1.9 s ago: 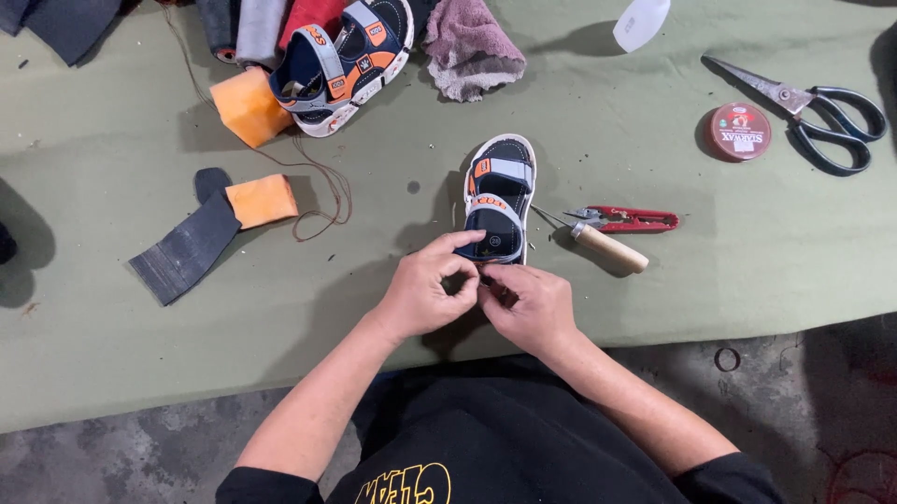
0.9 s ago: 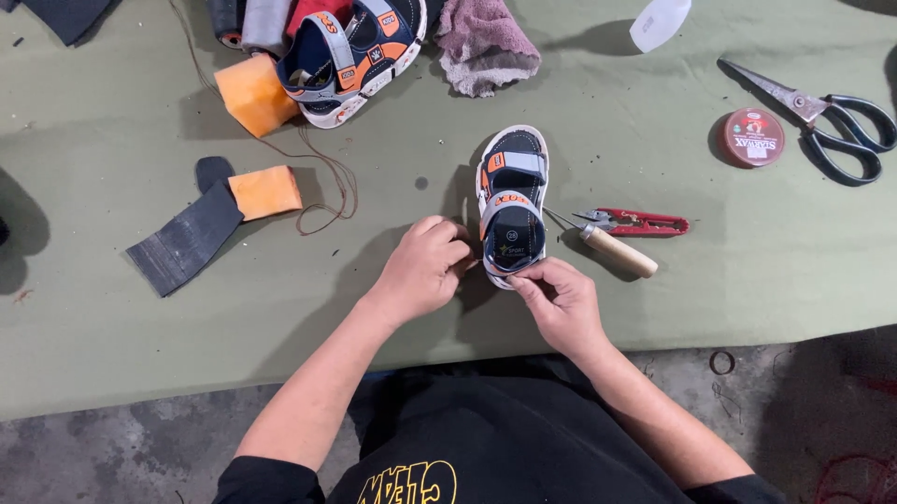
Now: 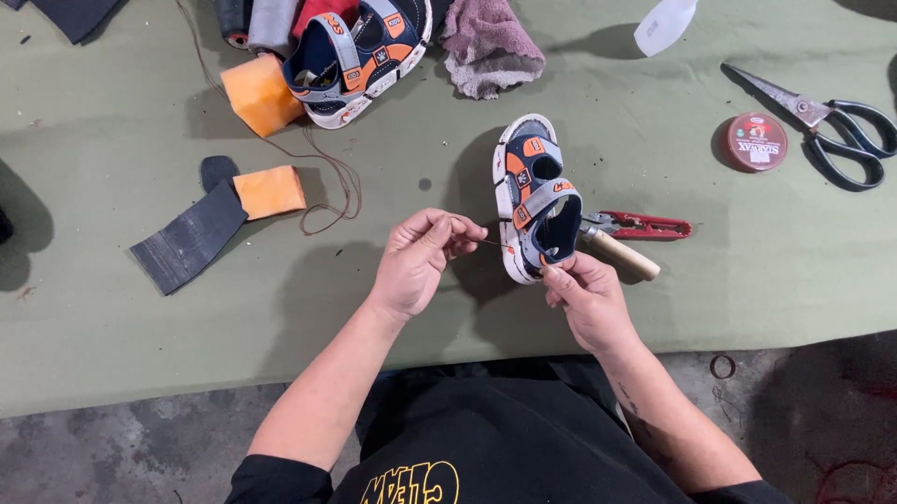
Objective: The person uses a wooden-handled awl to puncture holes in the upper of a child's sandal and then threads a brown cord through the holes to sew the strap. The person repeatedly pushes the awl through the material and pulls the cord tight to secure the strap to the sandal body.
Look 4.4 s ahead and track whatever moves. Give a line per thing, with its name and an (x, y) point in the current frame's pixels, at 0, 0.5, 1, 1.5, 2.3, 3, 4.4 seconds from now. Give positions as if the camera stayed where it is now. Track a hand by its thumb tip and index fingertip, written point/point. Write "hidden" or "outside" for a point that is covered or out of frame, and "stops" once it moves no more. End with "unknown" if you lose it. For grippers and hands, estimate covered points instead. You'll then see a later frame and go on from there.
child's navy and orange sandal: (535, 199) (534, 199) (505, 209) (455, 230) (455, 230) (459, 222) (453, 227)
wooden-handled awl: (615, 251) (615, 251) (615, 251) (615, 251) (615, 251) (615, 251) (599, 242)
short brown cord: (491, 242) (480, 247) (465, 268) (370, 225) (382, 230) (387, 205) (392, 212)
left hand: (447, 217)/(463, 229) (425, 216)/(438, 227) (407, 241)/(420, 251) (370, 239)/(350, 218) (399, 256)/(403, 264) (391, 242)/(403, 257) (384, 264)/(376, 244)
right hand: (547, 266)/(548, 275) (549, 269)/(549, 277) (552, 264)/(553, 273) (565, 263)/(569, 254) (471, 297)/(472, 279) (424, 292)/(425, 282) (597, 249)/(612, 212)

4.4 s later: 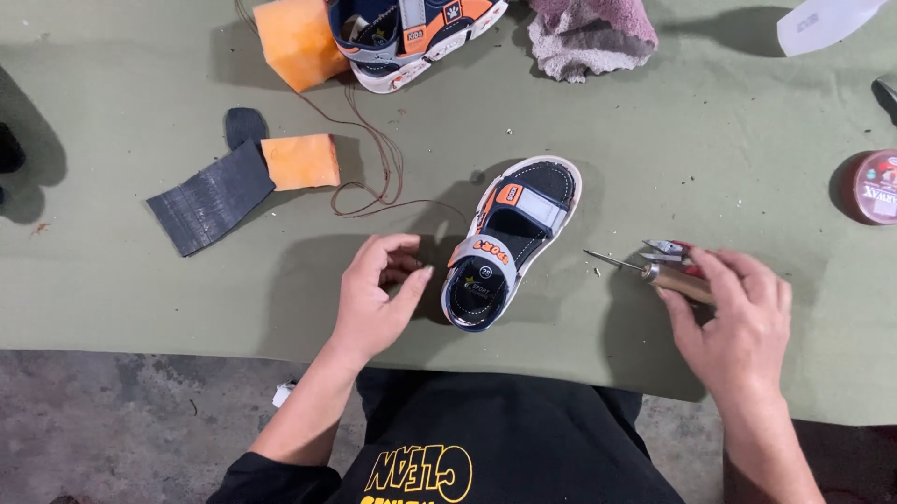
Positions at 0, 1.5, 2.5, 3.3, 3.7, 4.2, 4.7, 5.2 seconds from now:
wooden-handled awl: (670, 279) (495, 308) (498, 301) (488, 292) (479, 293) (483, 294) (501, 305) (497, 304)
left hand: (425, 270)/(419, 245) (498, 334)/(497, 309) (496, 336)/(499, 309) (470, 334)/(499, 309) (473, 335)/(495, 315) (480, 333)/(500, 312) (487, 337)/(501, 314) (489, 334)/(500, 315)
right hand: (667, 288)/(698, 251) (524, 339)/(509, 305) (532, 335)/(517, 296) (559, 339)/(508, 291) (532, 334)/(500, 294) (529, 338)/(500, 294) (514, 322)/(501, 288) (510, 324)/(496, 288)

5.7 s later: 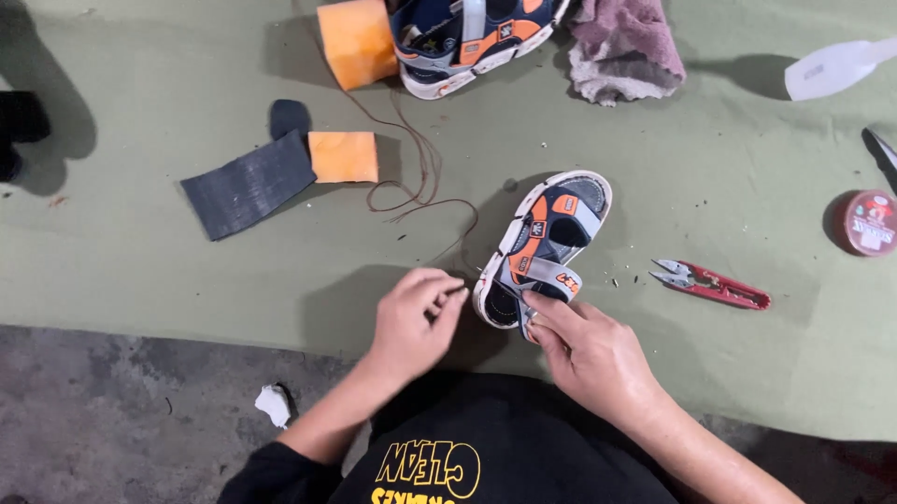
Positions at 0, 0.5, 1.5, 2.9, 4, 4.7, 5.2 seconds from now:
left hand: (461, 295)/(462, 287) (480, 259)/(483, 267) (474, 270)/(490, 261) (494, 248)/(488, 260) (470, 245)/(461, 259) (487, 282)/(480, 276) (478, 272)/(477, 267)

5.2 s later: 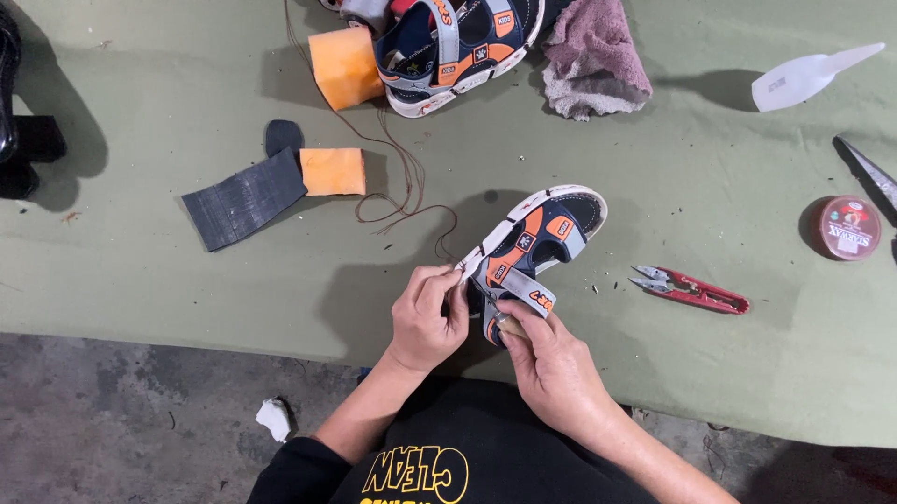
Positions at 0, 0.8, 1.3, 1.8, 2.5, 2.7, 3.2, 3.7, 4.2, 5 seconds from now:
wooden-handled awl: (509, 323) (510, 329) (512, 329) (514, 330) (520, 333) (518, 333) (516, 331) (519, 331) (519, 336) (522, 349)
short brown cord: (454, 224) (452, 221) (455, 216) (455, 216) (455, 216) (455, 216) (453, 228) (433, 238) (430, 236) (437, 237)
left hand: (457, 279)/(456, 275) (463, 280)/(457, 267) (466, 285)/(449, 255) (474, 288)/(473, 253) (476, 292)/(459, 268) (475, 293)/(445, 260) (473, 291)/(485, 255) (472, 291)/(450, 295) (466, 288)/(451, 294) (469, 291)/(466, 272)
right hand: (506, 337)/(500, 305) (511, 341)/(503, 312) (513, 341)/(506, 311) (516, 342)/(508, 312) (517, 344)/(511, 314) (517, 344)/(510, 314) (514, 343)/(509, 312) (516, 343)/(510, 315) (514, 349)/(509, 321) (525, 356)/(510, 331)

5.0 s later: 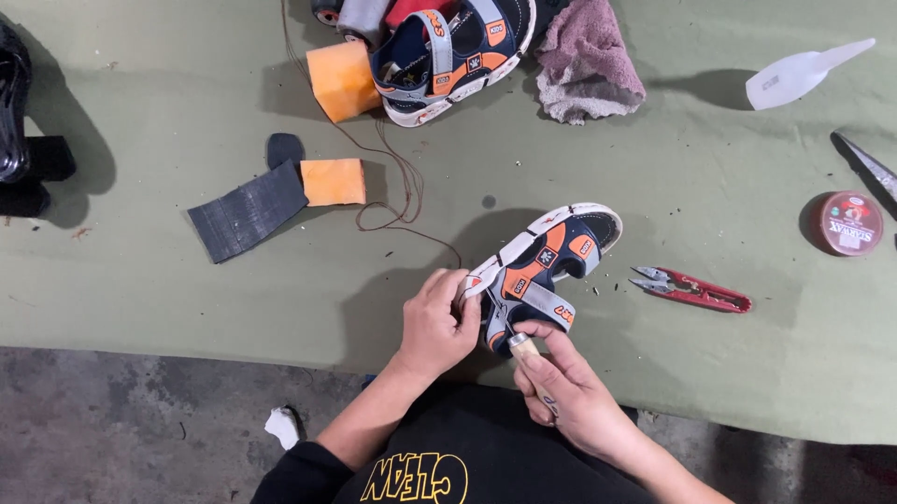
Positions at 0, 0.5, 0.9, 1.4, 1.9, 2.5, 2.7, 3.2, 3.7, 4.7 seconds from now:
wooden-handled awl: (526, 351) (529, 356) (529, 355) (532, 355) (536, 360) (540, 360) (534, 361) (544, 369) (570, 354) (540, 354)
short brown cord: (439, 242) (437, 243) (434, 242) (434, 242) (435, 243) (438, 243) (436, 242) (435, 243) (413, 236) (442, 235)
left hand: (472, 295)/(468, 277) (476, 298)/(474, 275) (471, 297)/(464, 284) (473, 296)/(469, 294) (473, 303)/(468, 302) (487, 304)/(474, 286) (478, 300)/(470, 286) (477, 299)/(466, 293) (470, 297)/(456, 260) (471, 282)/(474, 267)
right hand: (529, 358)/(514, 334) (528, 357)/(517, 339) (525, 367)/(520, 337) (532, 364)/(522, 336) (534, 373)/(528, 339) (534, 371)/(527, 339) (532, 372)/(522, 342) (540, 386)/(528, 345) (561, 355)/(553, 325) (534, 368)/(522, 330)

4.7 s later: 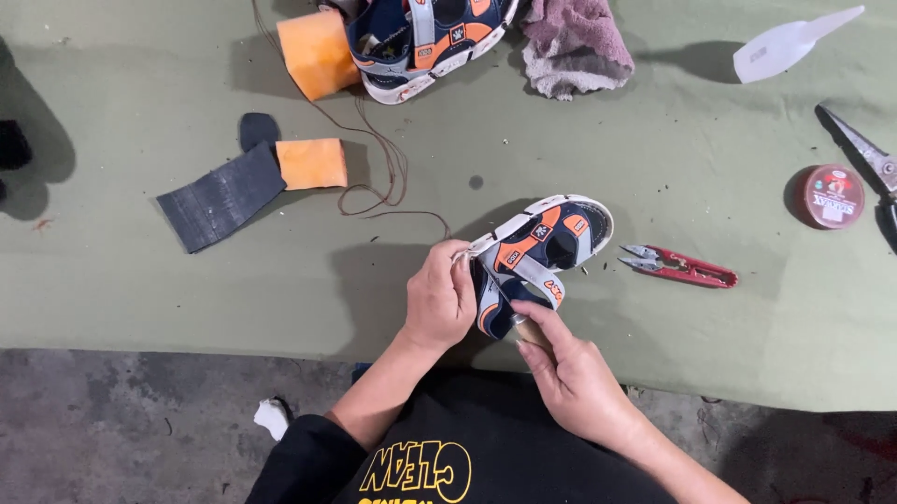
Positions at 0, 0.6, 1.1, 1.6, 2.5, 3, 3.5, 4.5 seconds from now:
child's navy and orange sandal: (534, 259) (527, 258) (528, 254) (524, 256) (531, 252) (542, 252) (538, 251) (539, 217)
wooden-handled awl: (531, 333) (539, 333) (542, 337) (516, 318) (527, 303) (549, 314) (540, 299) (609, 286)
short brown cord: (428, 214) (416, 227) (405, 237) (401, 235) (404, 236) (407, 237) (405, 237) (421, 249)
left hand: (459, 262)/(462, 247) (461, 277)/(456, 263) (469, 286)/(462, 254) (466, 286)/(457, 255) (464, 275)/(474, 271) (487, 291)/(490, 269) (484, 282)/(476, 286) (514, 298)/(506, 293)
right hand: (525, 348)/(512, 309) (532, 344)/(522, 308) (540, 353)/(519, 311) (532, 348)/(509, 313) (549, 334)/(528, 294) (563, 330)/(558, 298) (556, 313)/(553, 293) (596, 286)/(616, 262)

